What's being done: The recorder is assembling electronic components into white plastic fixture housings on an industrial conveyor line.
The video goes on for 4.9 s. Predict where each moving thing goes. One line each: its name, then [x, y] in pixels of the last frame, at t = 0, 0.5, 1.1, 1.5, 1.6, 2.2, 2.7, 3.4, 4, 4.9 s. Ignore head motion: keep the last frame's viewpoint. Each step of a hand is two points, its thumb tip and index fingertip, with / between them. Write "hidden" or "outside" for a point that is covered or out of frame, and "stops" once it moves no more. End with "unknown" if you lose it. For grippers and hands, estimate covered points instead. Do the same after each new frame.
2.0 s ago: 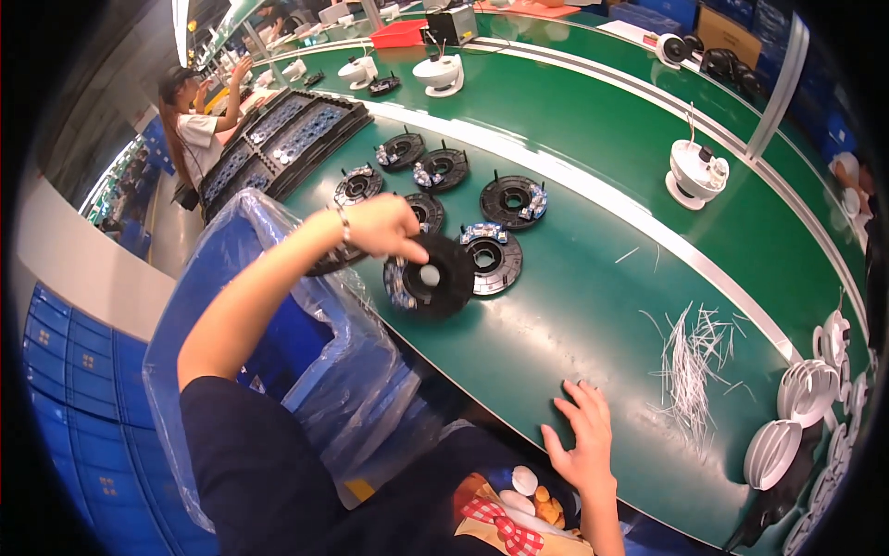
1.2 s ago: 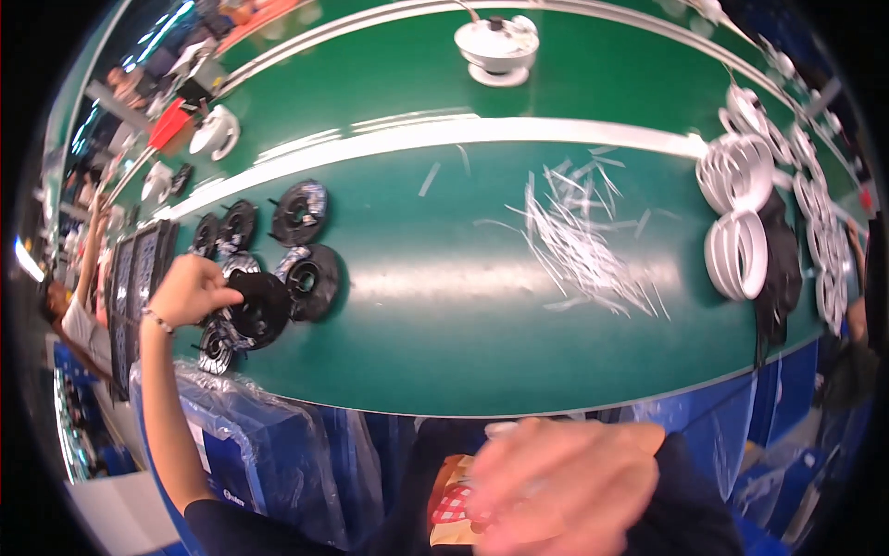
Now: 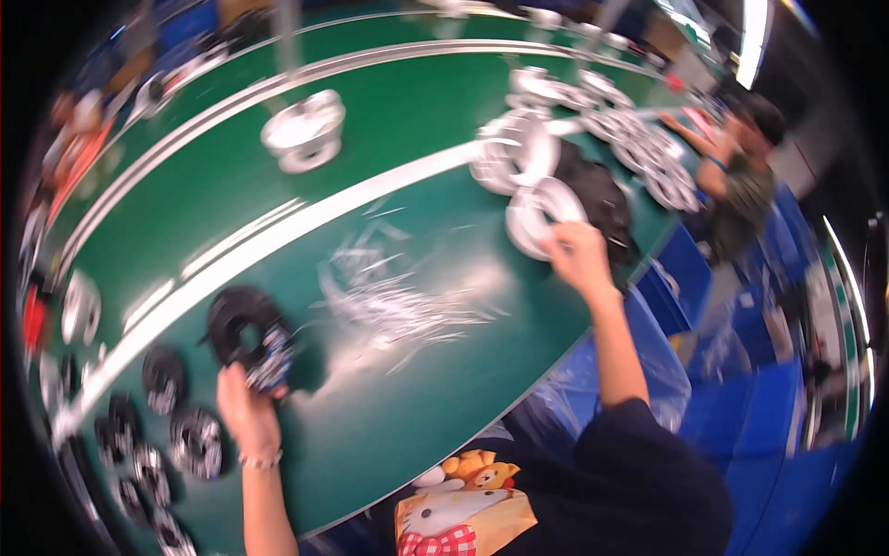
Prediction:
black round plate with blue circuit board: [250, 338] [241, 335] [232, 342] [264, 382] [270, 391] [280, 404] [266, 388] [305, 330] [328, 204] [338, 378]
white plastic housing ring: [547, 218] [383, 413] [324, 368] [293, 360] [284, 382] [289, 401] [273, 384] [303, 327] [328, 213] [332, 365]
left hand: [231, 366]/[244, 362] [239, 361]/[237, 344] [252, 363]/[229, 344] [257, 414]/[284, 358] [220, 376]/[278, 344] [242, 378]/[286, 346] [229, 388]/[271, 337] [241, 322]/[269, 299] [289, 200]/[312, 200] [272, 343]/[302, 322]
right hand: [544, 243]/[551, 238] [414, 436]/[415, 432] [355, 415]/[323, 300] [308, 421]/[309, 289] [313, 432]/[294, 305] [316, 448]/[277, 347] [300, 433]/[271, 327] [384, 405]/[391, 315] [485, 268]/[487, 219] [366, 369]/[349, 336]

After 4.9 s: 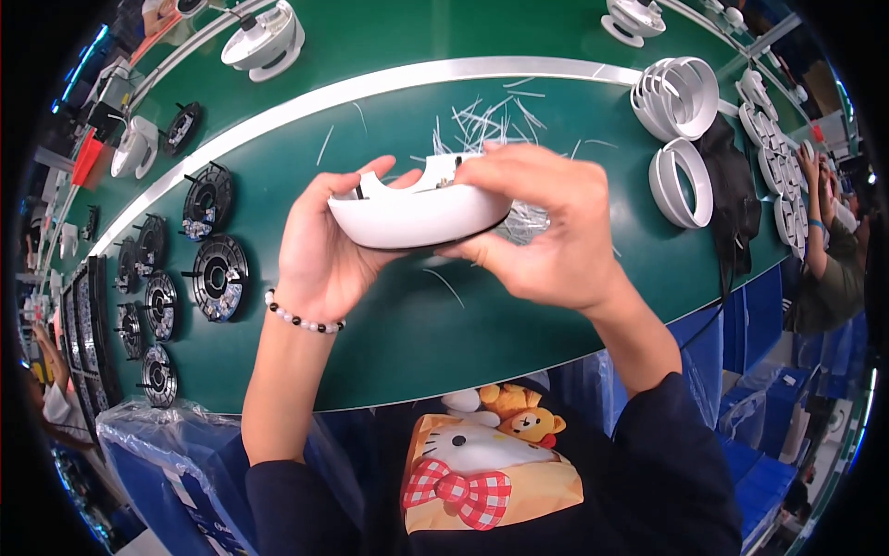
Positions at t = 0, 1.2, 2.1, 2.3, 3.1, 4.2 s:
black round plate with blue circuit board: [421, 229] [470, 87] [525, 1] stops
white plastic housing ring: [420, 211] [470, 103] [526, 2] stops
black round plate with blue circuit board: [182, 128] [182, 128] [182, 128] [252, 81] [305, 167] [363, 222]
white plastic housing ring: [683, 183] [683, 183] [709, 197] [606, 227] [445, 288] [365, 227]
left hand: [347, 171]/[392, 161] [432, 153]/[450, 107] [232, 60]/[218, 45] [243, 98]/[217, 92] [312, 195]/[292, 172] [271, 213]/[360, 177]
right hand: [460, 233]/[460, 178] [546, 181]/[587, 88] [697, 233]/[695, 221] [587, 295]/[593, 281] [461, 344]/[427, 219] [366, 302]/[390, 133]

